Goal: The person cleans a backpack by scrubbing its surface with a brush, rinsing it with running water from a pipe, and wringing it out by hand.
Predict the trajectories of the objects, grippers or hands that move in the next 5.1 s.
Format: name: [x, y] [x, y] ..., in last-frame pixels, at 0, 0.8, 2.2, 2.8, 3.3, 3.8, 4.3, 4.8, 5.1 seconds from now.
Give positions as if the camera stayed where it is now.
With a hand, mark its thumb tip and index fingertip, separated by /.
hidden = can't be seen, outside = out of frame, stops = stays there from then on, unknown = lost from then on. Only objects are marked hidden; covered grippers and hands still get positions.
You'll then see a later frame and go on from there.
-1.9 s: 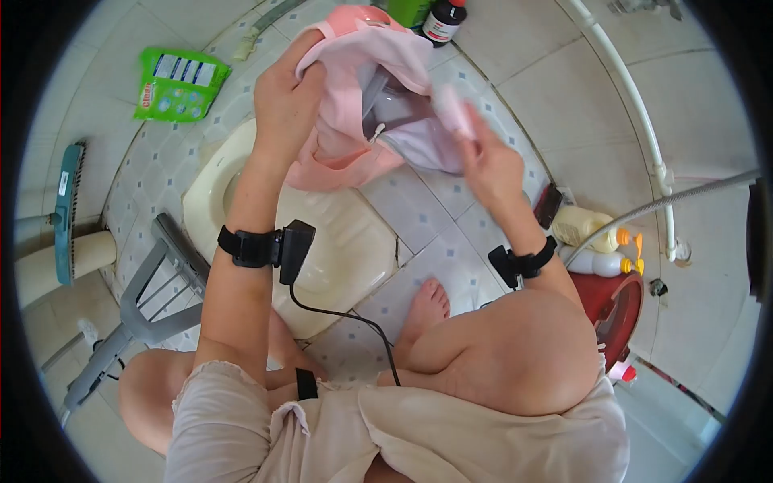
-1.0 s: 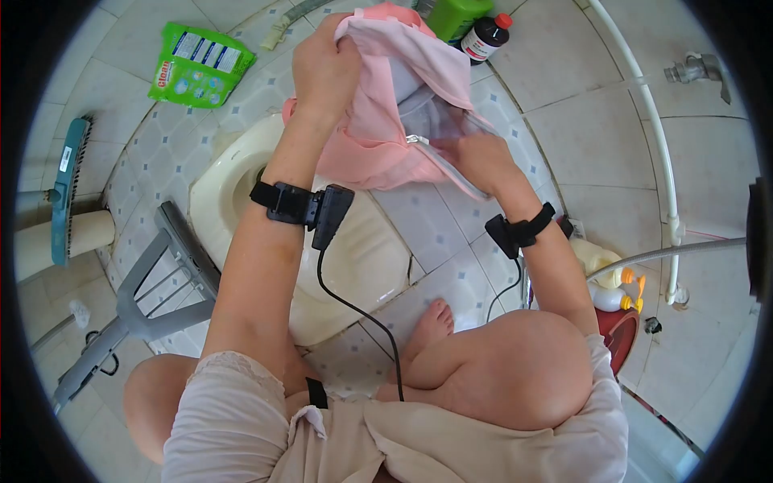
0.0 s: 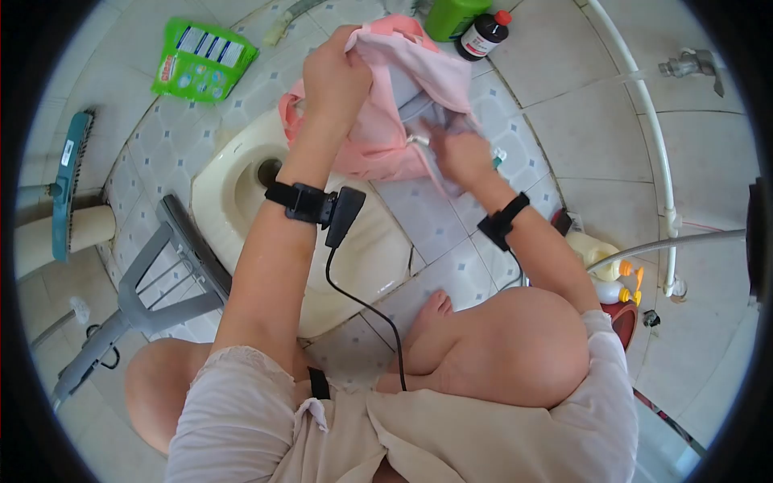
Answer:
pink backpack: [393, 103] [400, 114] [409, 141] [409, 145] [404, 136] [410, 135] [431, 121] [499, 127] [501, 136]
pink scrub brush: [429, 133] hidden [463, 182] [491, 205] [495, 235] stops
left hand: [353, 45]/[360, 28] [365, 61]/[377, 40] [387, 71]/[401, 49] [386, 75]/[396, 54] [386, 80]/[396, 62] [389, 80]/[398, 64] [400, 63]/[408, 40] [464, 113]/[488, 78] [474, 123]/[500, 89]
right hand: [443, 147]/[429, 124] [454, 143]/[449, 138] [447, 181]/[440, 165] [503, 158]/[502, 153] [440, 166]/[441, 153] [440, 144]/[444, 138] [504, 134]/[520, 104] [532, 159]/[560, 120] [528, 170]/[557, 127]

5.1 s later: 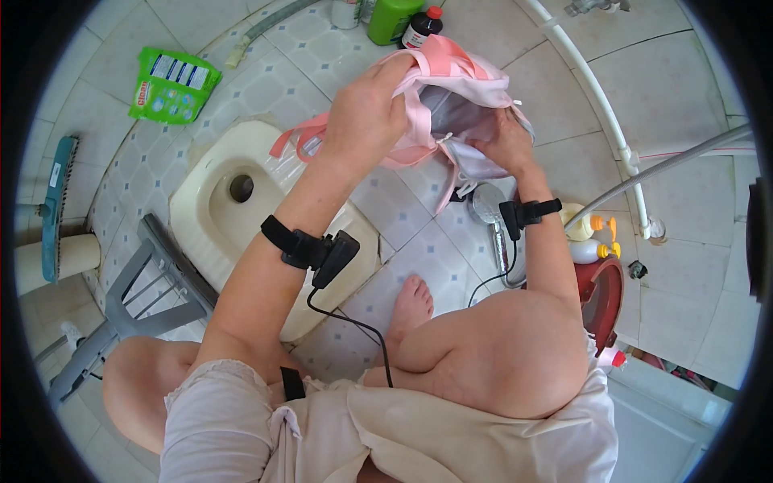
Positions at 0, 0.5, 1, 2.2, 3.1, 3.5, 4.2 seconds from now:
pink backpack: [435, 106] [356, 108] [361, 108] [359, 121] [384, 109] [384, 109] [372, 116]
left hand: [396, 89]/[413, 57] [282, 119]/[277, 116] [391, 133]/[350, 112] [391, 135]/[358, 91] [422, 120]/[417, 120] [420, 134]/[414, 133] [408, 147]/[414, 129]
right hand: [473, 141]/[494, 97] [417, 150]/[405, 119] [410, 148]/[417, 144] [464, 128]/[469, 130] [475, 69]/[473, 77] [478, 82]/[479, 86] [423, 128]/[428, 116]

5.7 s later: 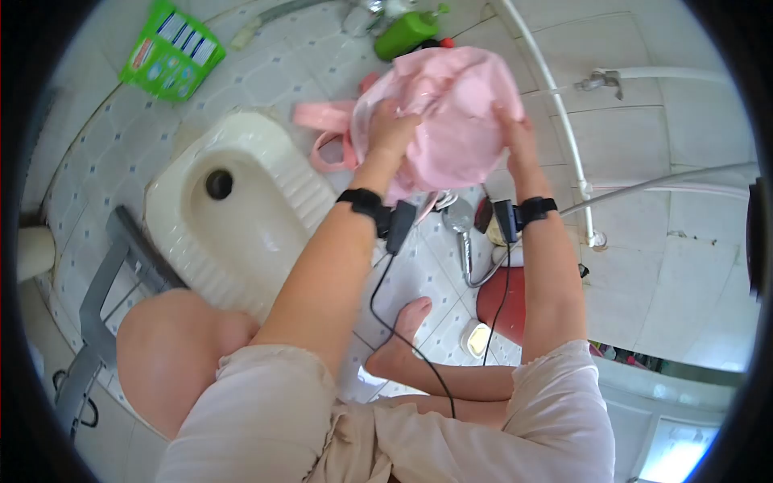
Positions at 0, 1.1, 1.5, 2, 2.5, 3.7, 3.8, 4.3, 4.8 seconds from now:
pink backpack: [437, 118] [402, 122] [424, 130] [464, 131] [475, 116] [481, 138] [470, 130] [485, 126] [505, 126]
left hand: [416, 116]/[396, 103] [373, 130]/[347, 98] [446, 132]/[446, 101] [492, 171]/[512, 149] [472, 74]/[463, 84] [519, 87]/[477, 76] [491, 82]/[479, 78] [479, 83]/[457, 68] [514, 83]/[508, 86]
right hand: [498, 104]/[496, 106] [624, 56]/[605, 59] [635, 63]/[614, 57] [496, 100]/[488, 101] [513, 106]/[501, 100] [496, 120]/[513, 107] [489, 133]/[489, 107] [522, 85]/[502, 81] [536, 87]/[527, 89]

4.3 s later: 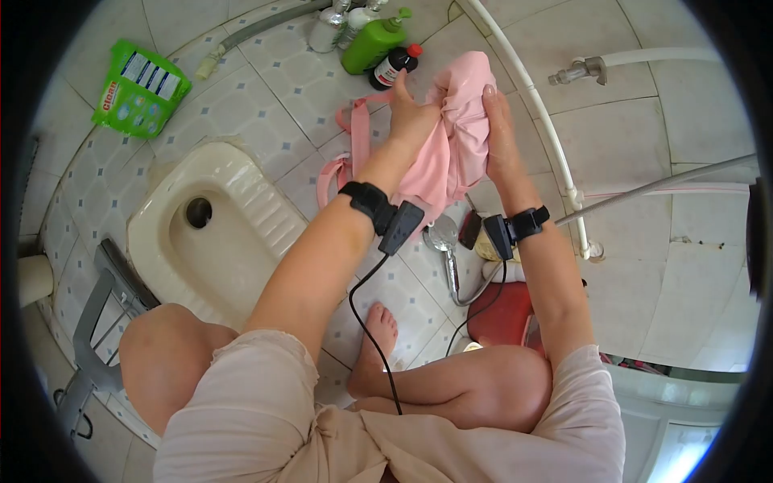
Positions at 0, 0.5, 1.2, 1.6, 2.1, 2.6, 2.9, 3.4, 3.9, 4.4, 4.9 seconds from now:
pink backpack: [449, 139] [472, 136] [442, 128] [442, 126] [433, 114] [390, 156] [443, 144] [376, 172] [397, 151] [357, 145] [359, 142]
left hand: [438, 90]/[416, 77] [478, 86]/[474, 90] [508, 126]/[510, 94] [473, 109]/[471, 79] [445, 78]/[444, 58] [433, 137]/[438, 121] [487, 80]/[505, 48] [359, 148]/[366, 121] [364, 136]/[375, 91] [298, 141]/[303, 110] [333, 165]/[336, 139]
right hand: [485, 88]/[467, 86] [504, 88]/[496, 91] [528, 88]/[506, 87] [511, 88]/[487, 86] [536, 108]/[530, 106] [446, 163]/[444, 136] [482, 113]/[502, 90] [442, 200]/[450, 173] [483, 130]/[482, 122] [470, 146]/[472, 138] [432, 189]/[431, 183]

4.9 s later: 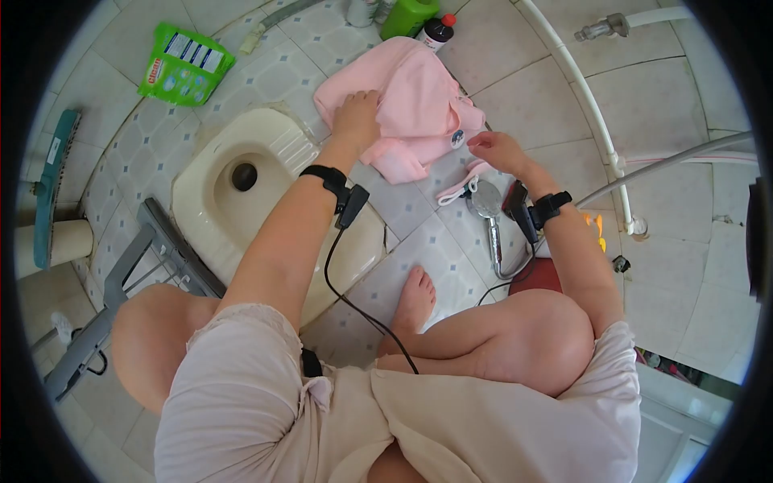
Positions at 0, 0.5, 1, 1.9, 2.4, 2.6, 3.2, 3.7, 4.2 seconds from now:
pink backpack: [401, 106] [402, 135] [404, 141] [389, 118] [380, 99] stops
pink scrub brush: [464, 180] [464, 180] [464, 180] [464, 180] [469, 169] [478, 146] [435, 128] [446, 126] [447, 118]
keychain charm with white loop: [458, 193] [458, 193] [458, 193] [486, 132] [443, 116] [437, 120] [450, 114] [456, 120] [433, 122]
left hand: [374, 124]/[376, 100] [377, 154]/[359, 145] [377, 124]/[360, 111] [413, 110]/[408, 97] [419, 144]/[435, 126] [404, 153]/[420, 141] [410, 145]/[422, 132] [417, 150]/[425, 141] [412, 144]/[419, 127]
right hand: [472, 149]/[472, 144] [483, 169]/[482, 168] [487, 195]/[489, 196] [481, 135]/[487, 131] [458, 164]/[465, 189] [474, 161]/[473, 164] [449, 154]/[431, 129] [461, 152]/[446, 126] [458, 135]/[453, 122]

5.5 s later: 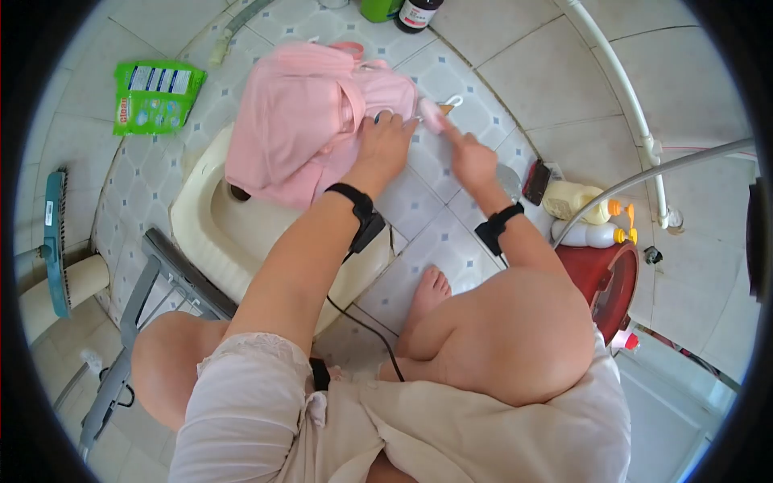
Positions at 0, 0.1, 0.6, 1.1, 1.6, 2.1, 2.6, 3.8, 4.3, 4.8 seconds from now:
pink scrub brush: [435, 118] [442, 116] [486, 121] [484, 101] [427, 127] [471, 111] [461, 123] [455, 194] stops
keychain charm with white loop: [446, 107] [451, 106] [440, 105] [431, 113] [440, 115] [434, 119] [438, 120] [432, 85] [423, 90] [412, 127]
left hand: [404, 143]/[415, 124] [404, 141]/[414, 123] [414, 97]/[405, 104] [411, 124]/[409, 133] [403, 139]/[394, 141] [410, 130]/[402, 148] [411, 131]/[404, 144] [442, 56]/[439, 61] [439, 51]/[445, 58] [448, 63]/[451, 69]
right hand: [456, 147]/[438, 120] [465, 142]/[451, 115] [494, 138]/[493, 121] [482, 131]/[475, 102] [449, 160]/[428, 133] [480, 143]/[468, 112] [472, 154]/[462, 124] unknown

